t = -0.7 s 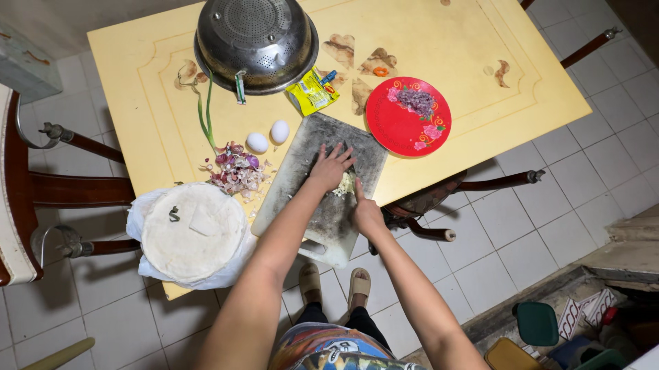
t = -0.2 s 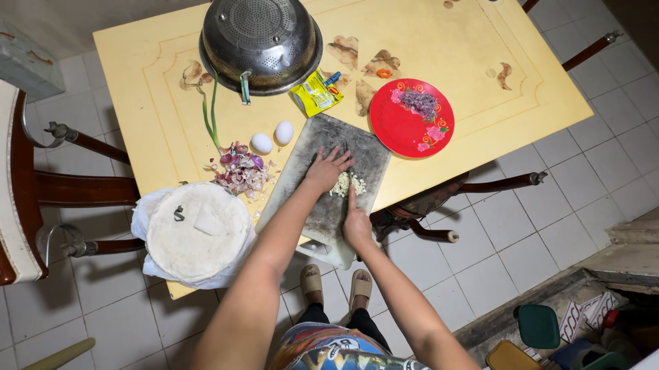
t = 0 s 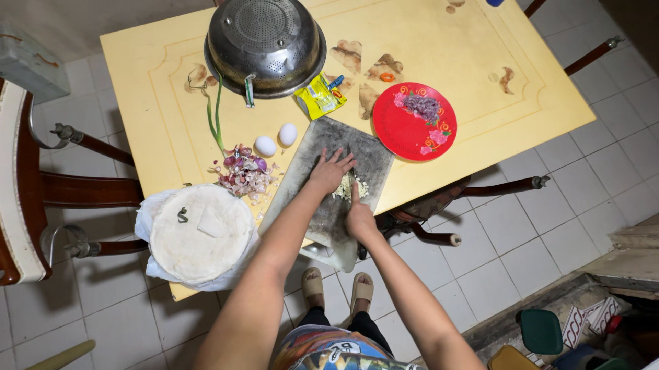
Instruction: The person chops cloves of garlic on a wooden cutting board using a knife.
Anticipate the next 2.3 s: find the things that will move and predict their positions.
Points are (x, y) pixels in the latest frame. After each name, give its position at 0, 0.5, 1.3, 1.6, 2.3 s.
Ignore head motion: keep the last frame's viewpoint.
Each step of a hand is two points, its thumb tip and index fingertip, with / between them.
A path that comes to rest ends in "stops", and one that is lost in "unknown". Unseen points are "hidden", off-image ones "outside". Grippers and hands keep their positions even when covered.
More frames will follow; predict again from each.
kitchen knife with black handle: (354, 189) (348, 192) (340, 194) (335, 199) (345, 193)
left hand: (338, 173)/(355, 161) (338, 170)/(353, 157) (318, 175)/(338, 159) (316, 179)/(334, 161) (315, 179)/(329, 159)
right hand: (355, 215)/(360, 180) (348, 214)/(356, 180) (347, 220)/(348, 183) (342, 224)/(340, 186) (353, 215)/(343, 185)

